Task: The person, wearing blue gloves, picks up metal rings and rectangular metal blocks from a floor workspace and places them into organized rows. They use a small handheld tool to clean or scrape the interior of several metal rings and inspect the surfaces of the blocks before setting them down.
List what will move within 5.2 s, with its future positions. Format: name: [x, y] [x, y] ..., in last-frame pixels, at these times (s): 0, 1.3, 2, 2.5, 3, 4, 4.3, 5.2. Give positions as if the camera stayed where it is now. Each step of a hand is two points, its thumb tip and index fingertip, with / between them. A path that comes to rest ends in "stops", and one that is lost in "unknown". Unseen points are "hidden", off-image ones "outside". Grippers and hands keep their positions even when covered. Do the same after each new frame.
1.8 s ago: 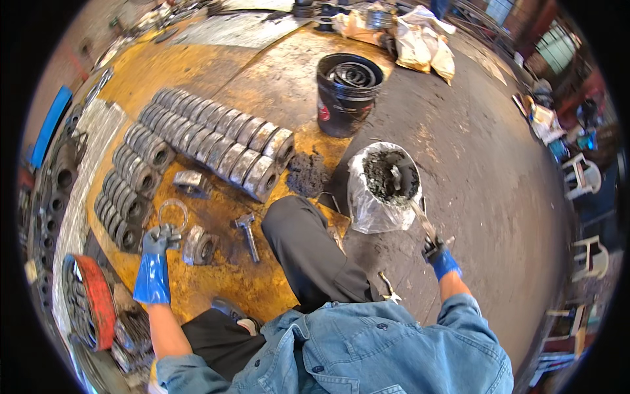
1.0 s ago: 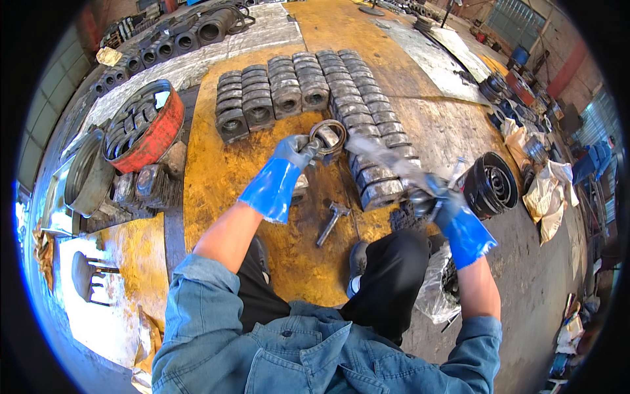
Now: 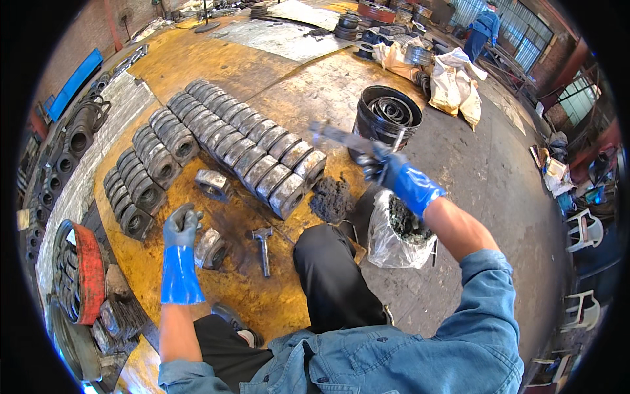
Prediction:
flat metal scraper with bolt T-handle: [354, 143] [213, 177] [216, 157] [207, 164] [205, 184] [236, 267] [232, 264] [236, 267]
square metal block with round bore: [210, 248] [210, 248] [216, 249] [236, 264] [217, 267] [222, 263] stops
left hand: [190, 213]/[190, 206] [178, 237]/[179, 239] [198, 255]/[207, 253] [234, 277]/[238, 274] [207, 276]/[209, 278] [215, 277]/[213, 280] stops
right hand: [373, 138]/[361, 150] [236, 167]/[228, 180] [241, 154]/[234, 160] [234, 157]/[225, 162] [227, 182]/[231, 183] [252, 275]/[252, 267] [244, 268]/[247, 261] [249, 262]/[251, 254]

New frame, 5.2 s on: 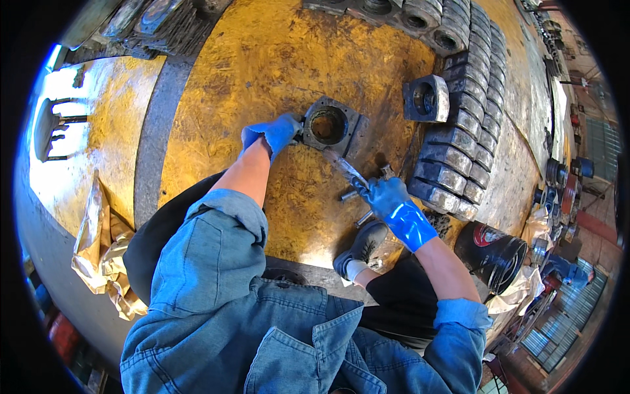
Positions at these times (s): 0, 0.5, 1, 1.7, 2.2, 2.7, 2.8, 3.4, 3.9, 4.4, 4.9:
flat metal scraper with bolt T-handle: [349, 172] [329, 164] [322, 147] [367, 147] [384, 134] [371, 157] [366, 153] [363, 157] [367, 148] [355, 162] [449, 155]
square metal block with round bore: [332, 126] [332, 126] [334, 127] [330, 127] [335, 128] [324, 123] stops
left hand: [305, 129]/[308, 123] [299, 131]/[300, 126] [307, 142]/[314, 128] [308, 138]/[309, 125] [312, 136]/[316, 125] [306, 132]/[304, 125] [298, 130]/[296, 128] [300, 132]/[299, 135] stops
right hand: [366, 192]/[375, 189] [350, 187]/[336, 166] [330, 173]/[330, 156] [386, 168]/[376, 156] [396, 160]/[394, 145] [393, 178]/[389, 170] [388, 172]/[384, 165] [383, 174]/[381, 170] [390, 164]/[386, 164] [375, 176]/[373, 179] [483, 180]/[467, 179]

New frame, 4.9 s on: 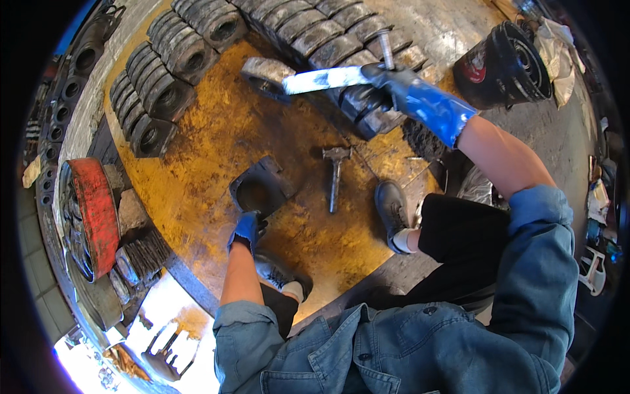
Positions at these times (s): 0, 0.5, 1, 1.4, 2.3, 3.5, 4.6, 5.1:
flat metal scraper with bolt T-handle: [340, 78] [388, 63] stops
thin bent metal rod: [421, 160] [421, 160] [421, 160] [421, 160] [452, 160] [305, 166] [290, 179] [295, 174]
left hand: [259, 212]/[262, 212] [258, 212]/[261, 212] [259, 211]/[263, 211] [256, 211]/[261, 211] [262, 203]/[264, 204] [258, 210]/[263, 210] [275, 209]/[276, 209] [282, 211]/[281, 212]
right hand: [361, 66]/[358, 83] [419, 71]/[407, 81] [407, 82]/[408, 96] [440, 180]/[447, 182] [468, 165]/[469, 163] [335, 159]/[336, 157] [315, 169]/[317, 173] [327, 164]/[329, 166]

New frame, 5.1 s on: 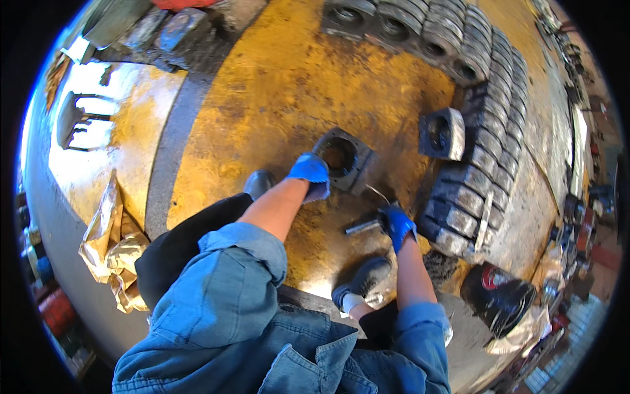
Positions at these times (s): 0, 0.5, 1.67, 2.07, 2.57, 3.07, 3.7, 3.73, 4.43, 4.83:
square metal block with round bore: [343, 159] [347, 162] [344, 160] [345, 160] [344, 160] [341, 159] [335, 160] [344, 164] [332, 156] [329, 156]
thin bent metal rod: [374, 190] [376, 193] [368, 187] [387, 189] [391, 182] [380, 173] [371, 173] [382, 181] [360, 165] [359, 166]
left hand: [320, 184]/[317, 183] [321, 180]/[320, 178] [313, 181]/[312, 182] [322, 181]/[319, 180] [325, 182]/[321, 180] [318, 179]/[316, 179] [316, 173]/[314, 173] [319, 171]/[317, 173] [315, 163]/[316, 167] [314, 161]/[315, 164]
right hand: [380, 206]/[380, 209] [377, 206]/[375, 209] [364, 205]/[363, 209] [399, 211]/[395, 215] [400, 202]/[394, 206] [393, 190]/[387, 194] [370, 184]/[365, 189] [375, 187]/[372, 193] [367, 190]/[366, 192] [358, 194]/[360, 193]

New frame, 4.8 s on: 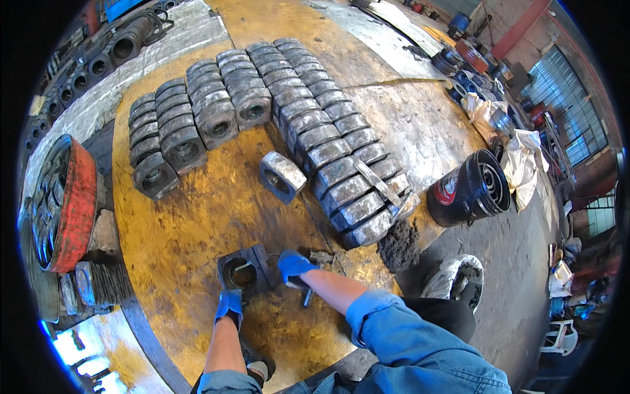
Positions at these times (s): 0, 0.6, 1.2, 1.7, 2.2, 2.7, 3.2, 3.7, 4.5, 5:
thin bent metal rod: [270, 255] [282, 253] [282, 249] [284, 249] [289, 245] [279, 253] [298, 244] [396, 185] [405, 258] [411, 274]
left hand: [240, 285]/[244, 286] [243, 284]/[245, 283] [256, 297]/[249, 295] [261, 300]/[252, 296] [262, 298]/[253, 291] [253, 298]/[253, 298] [246, 290]/[252, 294] [249, 291]/[245, 288] [160, 262]/[143, 247] [110, 284]/[110, 265]
right hand: [289, 272]/[290, 269] [312, 274]/[313, 269] [294, 254]/[293, 259] [303, 257]/[303, 259] [302, 261]/[301, 262] [302, 265]/[303, 262] [331, 262]/[331, 250] [422, 210]/[417, 215] [404, 261]/[400, 263] [381, 226]/[381, 237]

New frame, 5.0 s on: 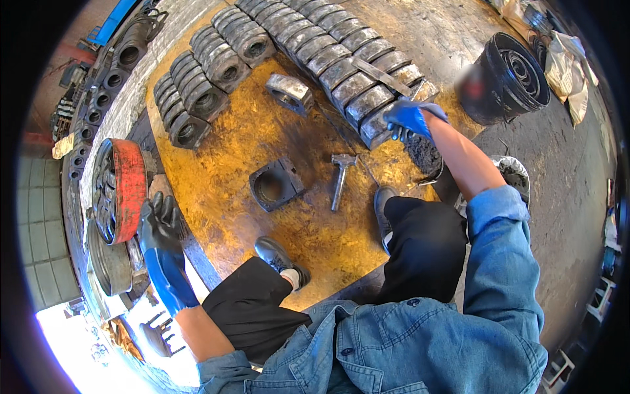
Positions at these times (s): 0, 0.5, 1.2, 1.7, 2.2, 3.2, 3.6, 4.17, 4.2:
flat metal scraper with bolt T-handle: [382, 77] [383, 76] [410, 81] [383, 17] [273, 157] hidden hidden hidden hidden
left hand: [143, 207]/[147, 198] [133, 239]/[135, 218] [143, 200]/[146, 199] [162, 167]/[166, 163] [145, 175]/[149, 162] [134, 187]/[134, 175] [134, 190]/[133, 180] stops
right hand: [386, 117]/[390, 129] [409, 83]/[408, 78] [434, 95]/[431, 96] [405, 28]/[387, 33] [276, 152]/[275, 153] [273, 156]/[275, 154] [279, 155]/[282, 151] [270, 160]/[276, 154] [270, 160]/[274, 152]

